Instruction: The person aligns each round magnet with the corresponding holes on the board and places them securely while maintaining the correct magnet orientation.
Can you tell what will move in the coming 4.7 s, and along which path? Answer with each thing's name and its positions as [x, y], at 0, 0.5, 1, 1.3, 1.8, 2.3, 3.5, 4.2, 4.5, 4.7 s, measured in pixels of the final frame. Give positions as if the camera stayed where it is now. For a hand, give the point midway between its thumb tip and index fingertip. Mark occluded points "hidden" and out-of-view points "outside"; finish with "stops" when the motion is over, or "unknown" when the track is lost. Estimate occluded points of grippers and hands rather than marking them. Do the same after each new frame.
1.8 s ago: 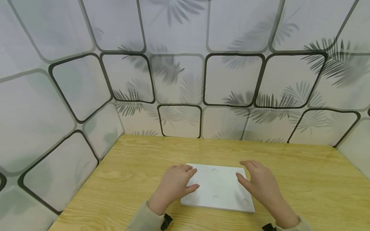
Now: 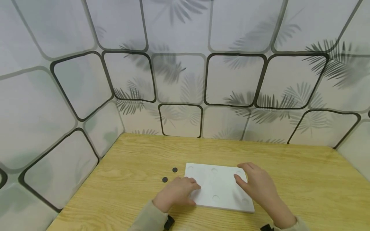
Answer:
right hand: [236, 171] [238, 170] [249, 173] [251, 174] [253, 183] [254, 188] [258, 196] [260, 196] stops

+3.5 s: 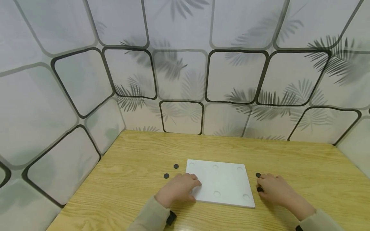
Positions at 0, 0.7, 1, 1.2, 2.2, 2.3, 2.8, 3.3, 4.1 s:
round black magnet: [261, 189] [261, 190] [261, 191] [261, 190] [256, 190] [255, 190] [252, 190] [249, 191] [246, 195]
right hand: [258, 192] [261, 193] [261, 193] [262, 192] [257, 191] [256, 191] [253, 192] [250, 193] [247, 197]

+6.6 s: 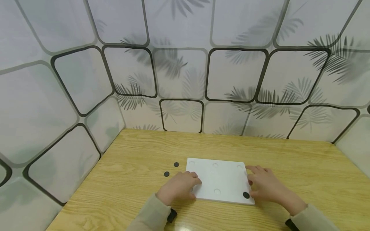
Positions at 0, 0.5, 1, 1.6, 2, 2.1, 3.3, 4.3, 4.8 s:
right hand: [251, 189] [255, 187] [262, 185] [267, 185] [266, 185] [266, 184] [266, 185] [268, 185] [270, 186]

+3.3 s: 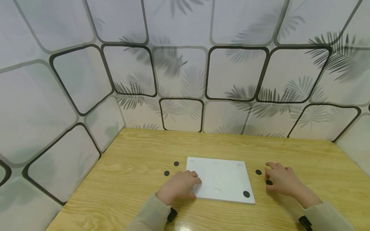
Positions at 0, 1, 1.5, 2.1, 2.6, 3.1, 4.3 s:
round black magnet: [269, 182] [269, 183] [270, 184] [269, 185] [267, 184] [262, 183] [251, 178]
right hand: [266, 184] [269, 184] [270, 185] [272, 186] [268, 185] [264, 184] [252, 180]

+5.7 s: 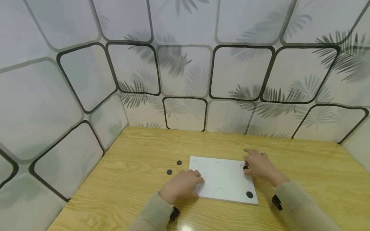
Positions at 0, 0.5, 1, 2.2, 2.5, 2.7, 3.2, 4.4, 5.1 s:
right hand: [246, 169] [245, 167] [244, 167] [244, 168] [246, 168] [248, 169] [253, 171] [260, 173] [261, 174]

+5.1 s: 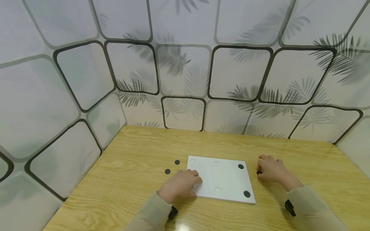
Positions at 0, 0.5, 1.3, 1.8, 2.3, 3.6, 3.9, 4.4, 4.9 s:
round black magnet: [259, 173] [260, 173] [258, 174] [254, 173] [247, 175] [224, 184] [221, 186] [218, 188] [218, 189]
right hand: [259, 174] [261, 174] [259, 175] [255, 175] [248, 176] [226, 185] [223, 187] [220, 190] [221, 191]

